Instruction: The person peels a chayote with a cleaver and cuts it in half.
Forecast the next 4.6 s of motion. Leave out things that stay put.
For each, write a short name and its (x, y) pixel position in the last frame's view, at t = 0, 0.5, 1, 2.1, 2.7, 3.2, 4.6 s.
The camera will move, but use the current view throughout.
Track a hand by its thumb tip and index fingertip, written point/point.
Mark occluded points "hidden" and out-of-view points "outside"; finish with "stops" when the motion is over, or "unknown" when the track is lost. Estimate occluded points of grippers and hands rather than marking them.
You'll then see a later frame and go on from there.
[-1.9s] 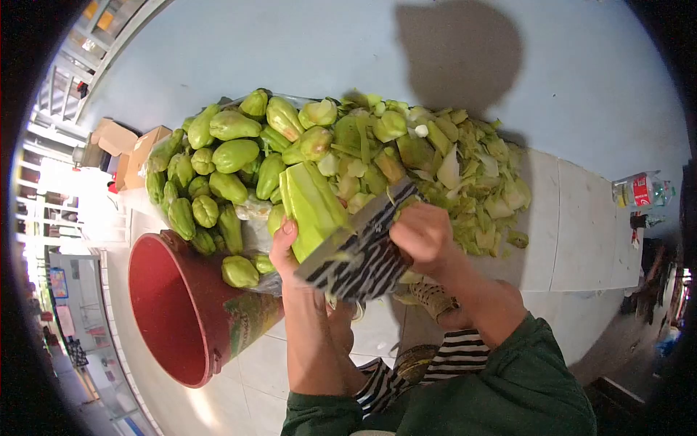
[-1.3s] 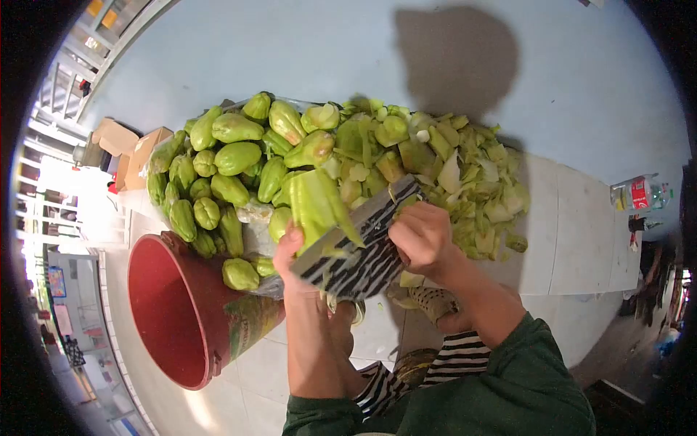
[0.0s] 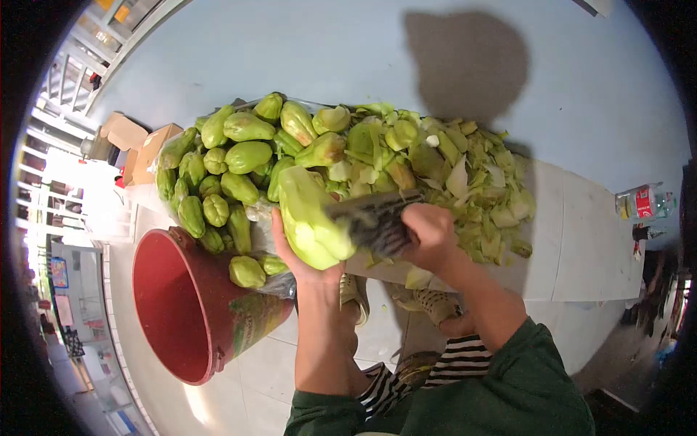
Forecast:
pale green peeled chayote: (313, 219) (319, 220) (324, 218) (332, 230) (318, 217) (314, 230) (339, 234)
shiny steel cleaver: (374, 220) (359, 259) (367, 243) (374, 204) (365, 237) (372, 236) (390, 191)
left hand: (268, 214)/(298, 182) (278, 212)/(325, 192) (282, 213)/(317, 191) (288, 224)/(322, 196) (281, 216)/(319, 189) (271, 230)/(307, 192) (284, 234)/(353, 189)
right hand: (396, 232)/(412, 227) (391, 262)/(399, 254) (389, 249)/(399, 245) (398, 228)/(411, 221) (384, 253)/(403, 242) (387, 249)/(402, 240) (411, 222)/(416, 215)

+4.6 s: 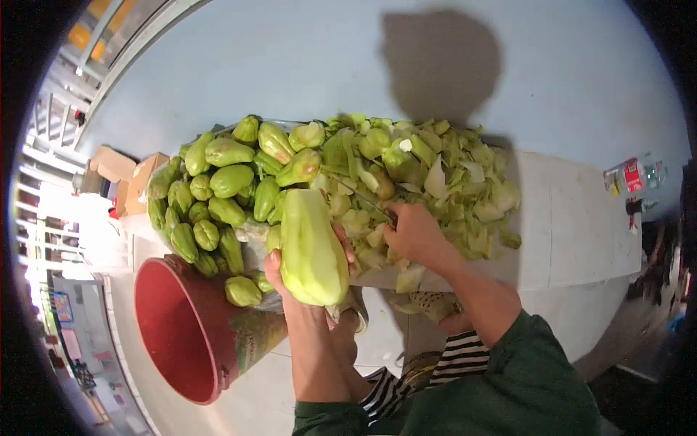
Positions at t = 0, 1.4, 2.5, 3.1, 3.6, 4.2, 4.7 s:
pale green peeled chayote: (313, 249) (299, 236) (303, 236) (295, 234) (287, 233) (293, 239) (294, 236)
shiny steel cleaver: (366, 201) (343, 260) (344, 272) (341, 264) (338, 254) (341, 274) (340, 272)
left hand: (262, 254)/(321, 205) (257, 238)/(296, 210) (263, 236)/(303, 209) (261, 244)/(294, 208) (256, 246)/(286, 207) (259, 242)/(294, 208) (262, 245)/(295, 206)
right hand: (389, 228)/(394, 220) (378, 260)/(384, 253) (375, 267)/(384, 260) (372, 266)/(379, 258) (366, 259)/(380, 252) (374, 272)/(379, 264) (371, 272)/(380, 263)

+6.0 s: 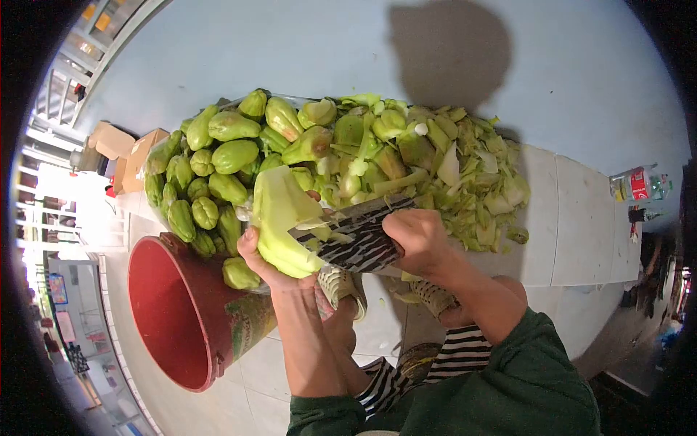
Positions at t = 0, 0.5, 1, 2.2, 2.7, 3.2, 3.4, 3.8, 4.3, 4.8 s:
pale green peeled chayote: (284, 223) (304, 227) (308, 233) (295, 225) (309, 231) (318, 229) (327, 231) (314, 212) (309, 211) (295, 214)
shiny steel cleaver: (354, 233) (357, 217) (355, 222) (361, 224) (364, 209) (360, 207) (359, 203) (362, 247) (352, 251) (357, 232)
left hand: (246, 229)/(276, 184) (266, 228)/(294, 185) (261, 234)/(297, 193) (244, 238)/(281, 197) (258, 241)/(296, 198) (274, 240)/(312, 198) (283, 236)/(312, 197) (280, 227)/(309, 182) (268, 219)/(310, 180) (255, 227)/(284, 187)
right hand: (379, 241)/(395, 236) (382, 232)/(397, 223) (384, 236)/(399, 228) (385, 239)/(399, 227) (388, 226)/(400, 218) (387, 221)/(401, 215) (387, 225)/(396, 216) (392, 250)/(406, 238) (388, 253)/(395, 247) (386, 237)/(395, 233)

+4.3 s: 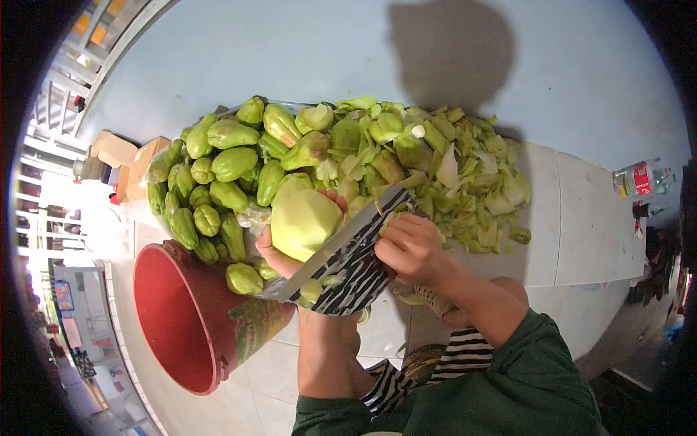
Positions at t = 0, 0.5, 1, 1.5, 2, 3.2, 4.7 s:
pale green peeled chayote: (304, 219) (289, 222) (293, 223) (306, 225) (312, 235) (308, 218) (318, 233)
shiny steel cleaver: (347, 257) (352, 238) (345, 245) (356, 239) (350, 209) (361, 218) (355, 206)
left hand: (264, 228)/(304, 189) (251, 236)/(278, 196) (254, 232)/(294, 187) (268, 231)/(305, 185) (262, 234)/(299, 197) (269, 217)/(304, 180) (279, 229)/(305, 197)
right hand: (383, 259)/(391, 253) (381, 242)/(390, 239) (374, 251)/(387, 244) (380, 249)/(391, 237) (382, 227)/(392, 219) (389, 235)/(398, 230) (387, 224)/(400, 214)

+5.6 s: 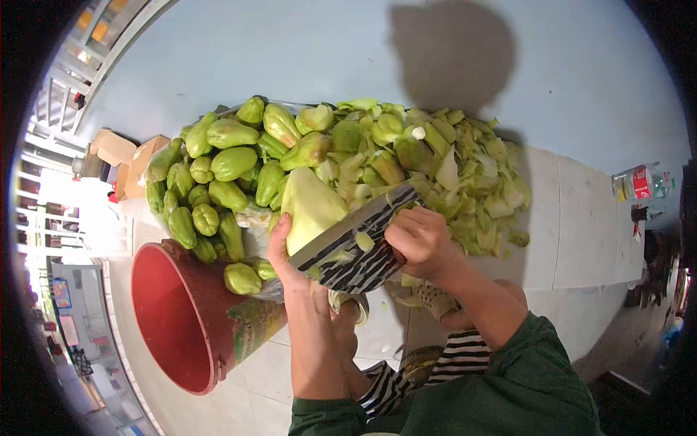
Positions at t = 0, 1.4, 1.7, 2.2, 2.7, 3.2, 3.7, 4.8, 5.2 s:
pale green peeled chayote: (313, 213) (332, 231) (323, 232) (315, 223) (318, 209) (313, 206) (303, 231) (306, 220) (304, 220)
shiny steel cleaver: (356, 242) (358, 207) (357, 209) (362, 190) (353, 244) (354, 240) (353, 212) (351, 252) (349, 256)
left hand: (280, 217)/(302, 196) (310, 234)/(318, 197) (301, 231)/(311, 198) (278, 225)/(306, 196) (276, 217)/(322, 189) (274, 216)/(304, 196) (255, 232)/(295, 205) (266, 216)/(304, 187) (265, 215)/(307, 184)
right hand: (391, 250)/(398, 241) (395, 222)/(405, 211) (388, 222)/(400, 215) (389, 215)/(402, 208) (387, 250)/(397, 241) (386, 241)/(400, 236) (380, 225)/(394, 220) (385, 259)/(393, 249) (382, 254)/(396, 248)

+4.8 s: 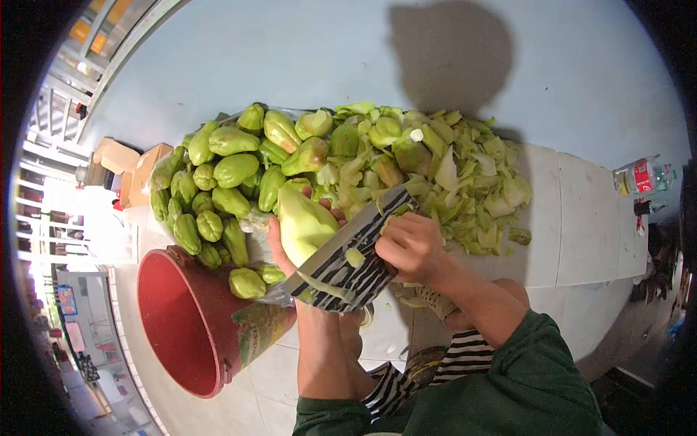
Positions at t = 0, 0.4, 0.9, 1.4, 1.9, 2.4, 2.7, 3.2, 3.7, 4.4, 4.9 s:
pale green peeled chayote: (306, 225) (304, 225) (303, 228) (298, 232) (297, 242) (306, 244) (309, 245) (309, 241) (325, 243) (303, 221) (304, 224)
shiny steel cleaver: (351, 255) (348, 258) (347, 265) (349, 232) (342, 222) (345, 227) (352, 223) (358, 194) (357, 189) (347, 256) (348, 259)
left hand: (267, 221)/(304, 192) (266, 220)/(306, 189) (266, 222)/(303, 192) (260, 218)/(288, 187) (257, 228)/(290, 192) (270, 226)/(302, 186) (266, 227)/(304, 186) (266, 221)/(319, 184) (295, 231)/(322, 198) (261, 219)/(307, 194) (263, 225)/(309, 195)
right hand: (384, 260)/(392, 251) (381, 256)/(394, 250) (381, 263)/(390, 255) (377, 242)/(388, 236) (376, 237)/(385, 231) (379, 237)/(387, 229) (383, 236)/(389, 227) (394, 215)/(396, 210) (387, 216)/(393, 211) (379, 259)/(385, 253) (378, 257)/(382, 253)

